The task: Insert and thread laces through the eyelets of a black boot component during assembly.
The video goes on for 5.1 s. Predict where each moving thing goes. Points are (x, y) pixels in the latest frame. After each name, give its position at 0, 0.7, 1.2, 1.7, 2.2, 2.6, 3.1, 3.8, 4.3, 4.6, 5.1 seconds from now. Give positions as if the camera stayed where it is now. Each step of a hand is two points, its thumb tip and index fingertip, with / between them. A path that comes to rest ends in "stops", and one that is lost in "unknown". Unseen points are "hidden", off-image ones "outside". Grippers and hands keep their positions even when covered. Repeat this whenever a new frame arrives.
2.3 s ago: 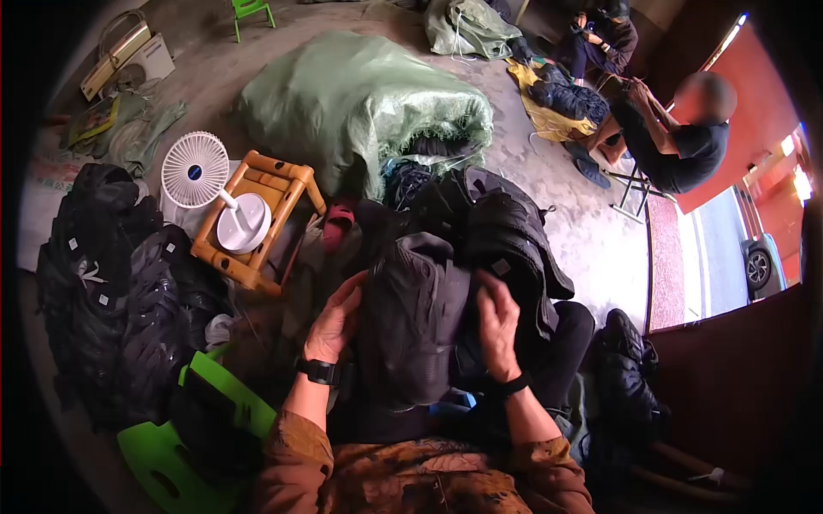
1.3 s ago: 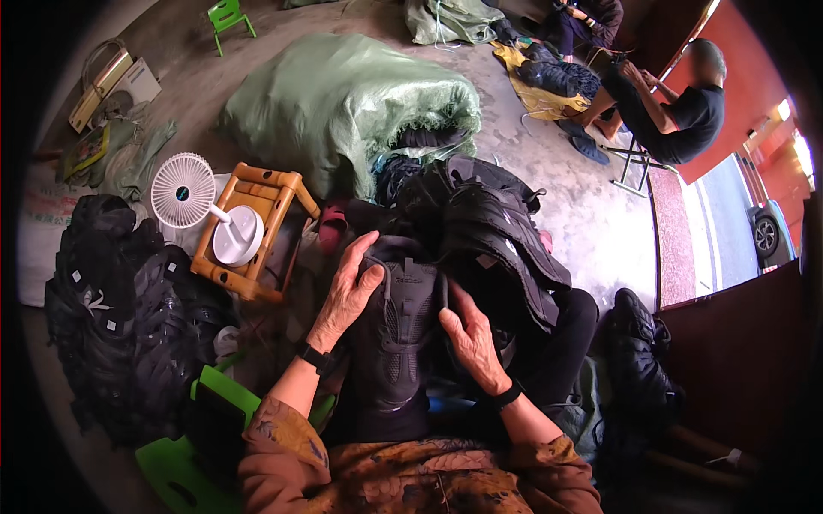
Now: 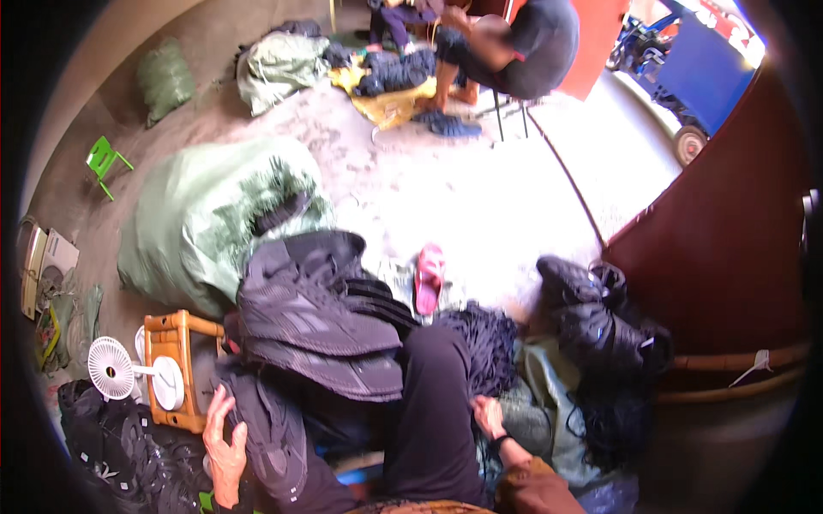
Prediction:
black boot upper: (270, 434) (270, 434) (270, 434) (270, 434) (270, 434) (270, 434) (270, 434) (270, 434) (274, 416) (288, 407) (291, 399)
black shoelace: hidden hidden outside outside outside outside outside (276, 503) (348, 472) (367, 475) (374, 470)
left hand: (243, 426)/(230, 402) (342, 509)/(346, 460) unknown
right hand: (471, 402)/(473, 406) (342, 484)/(277, 463) (442, 413)/(415, 415) (381, 429)/(353, 388) (685, 261)/(680, 252) (723, 278)/(722, 266) (334, 477)/(324, 462) (609, 396)/(590, 392) (309, 441)/(306, 433) (311, 437)/(314, 435) (307, 433)/(311, 432)

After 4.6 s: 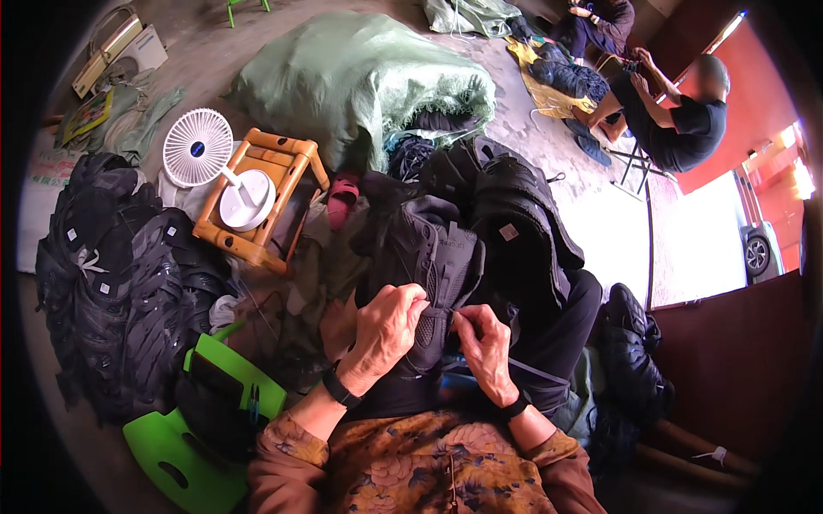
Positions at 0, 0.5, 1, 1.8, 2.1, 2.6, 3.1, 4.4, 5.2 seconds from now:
black shoelace: (521, 365) (521, 364) (532, 364) (437, 303) (437, 302) (427, 312) (457, 312) (434, 307) (431, 308)
left hand: (424, 301)/(420, 289) (424, 312)/(427, 301) (423, 303)/(426, 295) (308, 266)/(309, 259) (145, 254)/(140, 249) (41, 277)/(42, 266) (105, 260)/(105, 251) (409, 308)/(408, 304) (407, 302)/(405, 300)
right hand: (457, 316)/(459, 316) (453, 311)/(457, 312) (444, 298)/(443, 302) (578, 322)/(567, 317) (679, 346)/(675, 339) (748, 397)/(751, 389) (712, 370)/(720, 358) (463, 308)/(459, 312) (454, 307)/(460, 304)

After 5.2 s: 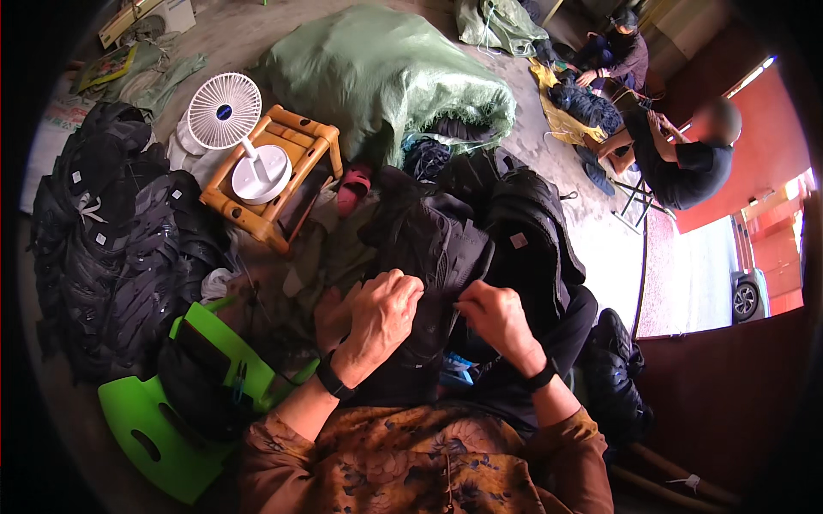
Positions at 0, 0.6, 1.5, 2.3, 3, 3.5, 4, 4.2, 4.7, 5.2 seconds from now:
black boot upper: (437, 272) (436, 265) (436, 267) (431, 267) (436, 268) (435, 263) (429, 275) (425, 286) (423, 277) (431, 280)
black shoelace: (440, 302) (450, 305) (477, 333) (479, 328) (540, 316) (441, 315) (465, 270) (475, 274) (570, 295) (481, 316)
left hand: (418, 294)/(417, 291) (426, 300)/(425, 295) (437, 300)/(444, 294) (446, 305)/(443, 305) (436, 300)/(437, 297) (427, 288)/(423, 288) (477, 232)/(469, 230) (487, 248)/(480, 247) (435, 327)/(442, 261) (433, 329)/(446, 263)
right hand: (461, 305)/(467, 303) (460, 312)/(464, 311) (463, 313)/(465, 305) (476, 284)/(470, 289) (706, 327)/(705, 322) (440, 339)/(437, 329) (492, 279)/(484, 272) (478, 264)/(460, 260) (722, 281)/(719, 261) (525, 300)/(511, 295)

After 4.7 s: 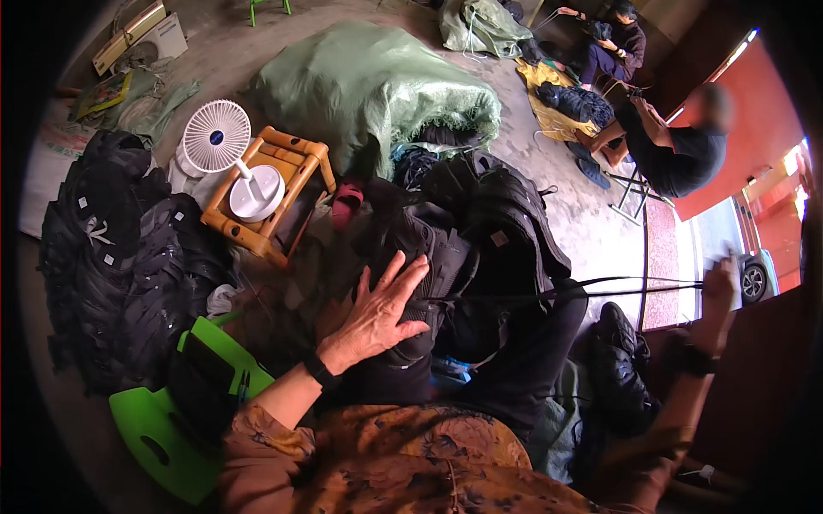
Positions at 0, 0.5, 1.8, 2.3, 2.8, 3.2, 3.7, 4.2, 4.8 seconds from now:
black shoelace: (566, 292) (469, 316) (523, 270) (506, 276) (513, 291) (456, 291) (462, 293) (465, 284) (527, 280)
left hand: (423, 328)/(425, 265) (421, 331)/(427, 266) (432, 317)/(440, 300) (428, 318)/(432, 307) (435, 312)/(437, 309) (433, 318)/(430, 311) (434, 310)/(443, 305) (445, 327)/(438, 314) (411, 300)/(422, 283)
right hand: (723, 266)/(719, 245) (512, 298)/(500, 295) (610, 244)/(596, 244) (548, 311)/(543, 305) (593, 307)/(589, 297) (463, 307)/(465, 304) (489, 296)/(474, 304) (478, 276)/(464, 280) (605, 246)/(591, 238)

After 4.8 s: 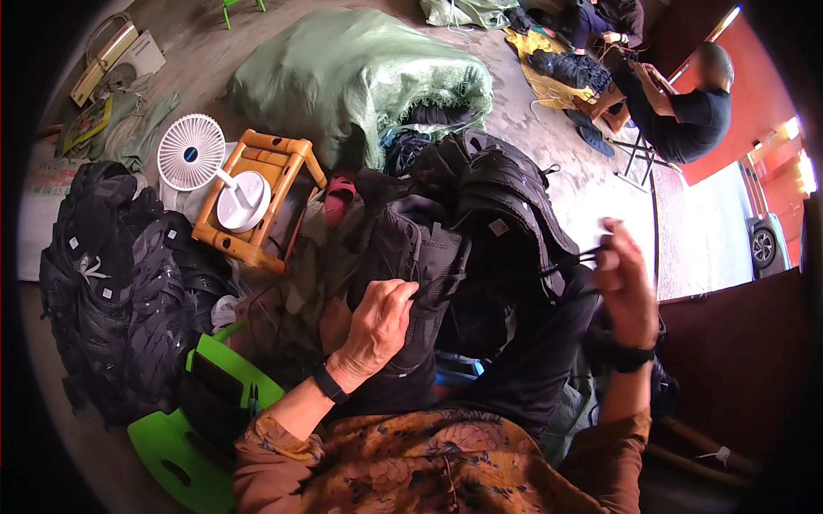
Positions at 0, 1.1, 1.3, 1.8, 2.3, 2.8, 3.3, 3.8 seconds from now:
black shoelace: (527, 272) (485, 285) (481, 288) (477, 288) (476, 293) (480, 289) (490, 287) (512, 247)
left hand: (404, 304)/(413, 287) (397, 304)/(400, 281) (404, 304)/(412, 282) (409, 309)/(422, 290) (406, 306)/(415, 292) (392, 304)/(396, 290) (429, 315)/(435, 306) (439, 317)/(436, 307)
right hand: (612, 231)/(595, 222) (432, 309)/(431, 300) (439, 311)/(439, 304) (436, 322)/(441, 324) (429, 322)/(433, 328) (473, 310)/(478, 300) (479, 293)/(464, 284) (502, 256)/(491, 237)

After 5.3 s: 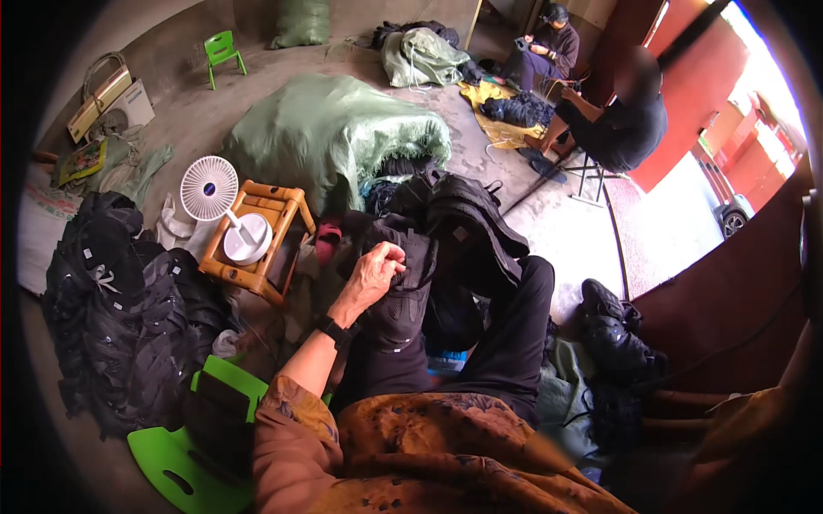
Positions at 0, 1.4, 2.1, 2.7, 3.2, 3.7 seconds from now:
black boot upper: (397, 283) (395, 270) (395, 270) (392, 265) stops
black shoelace: (514, 206) (360, 293) (401, 299) (407, 297) (413, 296) (431, 276)
left hand: (393, 262)/(399, 257) (103, 227)/(107, 216) (323, 280)/(326, 279) (380, 285)/(377, 282) (388, 288)/(387, 288) (390, 287)/(387, 284)
right hand: (751, 229)/(741, 223) (444, 289)/(442, 296) (429, 293)/(436, 304) (426, 288)/(431, 306) (419, 292)/(432, 301) (432, 300)/(427, 283)

